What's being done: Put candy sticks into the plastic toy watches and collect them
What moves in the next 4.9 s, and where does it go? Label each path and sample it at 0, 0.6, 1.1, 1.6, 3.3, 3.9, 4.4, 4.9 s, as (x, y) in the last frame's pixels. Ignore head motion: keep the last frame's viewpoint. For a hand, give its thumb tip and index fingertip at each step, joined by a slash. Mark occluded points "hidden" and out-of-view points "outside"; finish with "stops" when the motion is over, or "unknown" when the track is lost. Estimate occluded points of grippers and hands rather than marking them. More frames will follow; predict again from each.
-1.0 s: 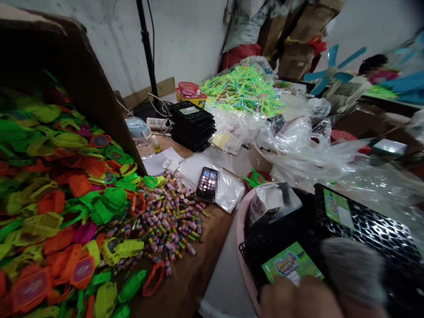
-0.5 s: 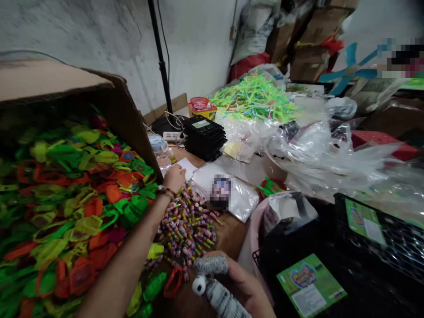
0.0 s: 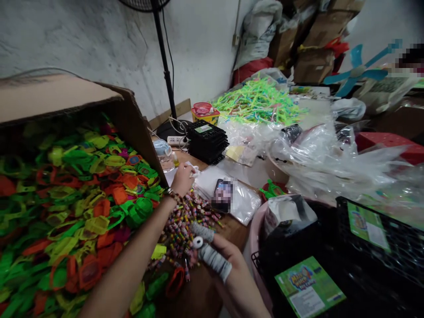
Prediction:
white earbud charging case: (192, 170) (193, 215) (192, 222) (190, 227) (193, 227) (191, 227) (173, 163) (195, 175)
white wireless earbud: (197, 242) (208, 211) (208, 218) (201, 224) hidden hidden hidden hidden
left hand: (206, 174)/(203, 167) (188, 227)/(206, 210) (184, 235)/(203, 219) (188, 239)/(195, 208) (190, 238)/(192, 210) (187, 239)/(190, 212) (187, 167)/(183, 165) (200, 173)/(196, 170)
right hand: (201, 246)/(194, 228) (207, 230)/(227, 206) (207, 234)/(219, 214) (204, 241)/(214, 213) unknown

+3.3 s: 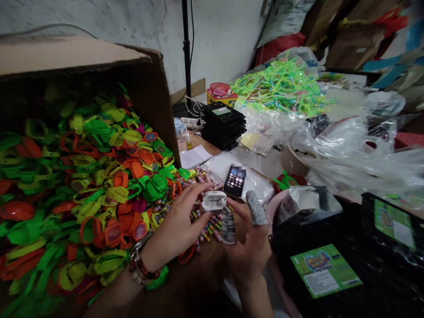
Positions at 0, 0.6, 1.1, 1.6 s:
white earbud charging case: (214, 201) (212, 201) (188, 141) (210, 155)
left hand: (209, 210)/(214, 185) (207, 211)/(213, 186) (202, 147)/(198, 144) (215, 154)/(211, 150)

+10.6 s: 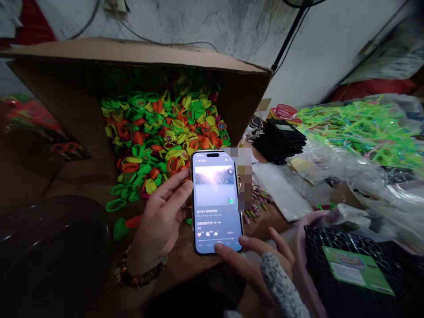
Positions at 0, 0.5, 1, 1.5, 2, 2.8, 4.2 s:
black smartphone: (216, 202) (227, 212) (229, 210) (243, 202) (247, 205) (246, 205) (245, 201)
left hand: (201, 184)/(195, 172) (209, 188)/(205, 183) (209, 193)/(212, 195) (216, 190)/(215, 189) (220, 192)/(217, 192) (219, 192)/(217, 190) (212, 191)/(219, 190)

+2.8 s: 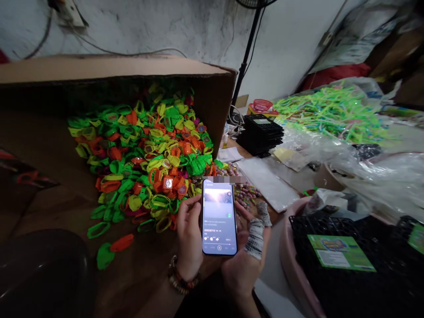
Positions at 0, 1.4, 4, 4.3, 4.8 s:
white earbud charging case: hidden hidden (228, 148) (227, 161) (224, 180)
black smartphone: (219, 216) (216, 214) (266, 176) stops
left hand: (199, 202)/(199, 200) (191, 203)/(200, 200) (185, 182)/(187, 169) (216, 160)/(215, 152) (216, 173)/(220, 164)
right hand: (248, 223)/(250, 207) (248, 219)/(243, 208) (223, 149)/(231, 143) (219, 175)/(247, 145) (213, 200)/(244, 166)

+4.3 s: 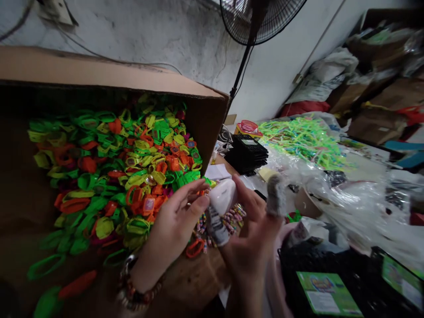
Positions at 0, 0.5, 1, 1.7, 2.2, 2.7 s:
white earbud charging case: (223, 195) (221, 229) (221, 232) (217, 239) (220, 237) (218, 235)
left hand: (211, 196)/(209, 182) (214, 224)/(217, 208) (211, 226)/(216, 211) (203, 225)/(213, 211) (211, 232)/(213, 215) (202, 224)/(211, 214)
right hand: (212, 210)/(245, 180) (205, 249)/(245, 213) (207, 253)/(252, 220) (204, 260)/(252, 230) (208, 258)/(256, 231) (204, 255)/(251, 230)

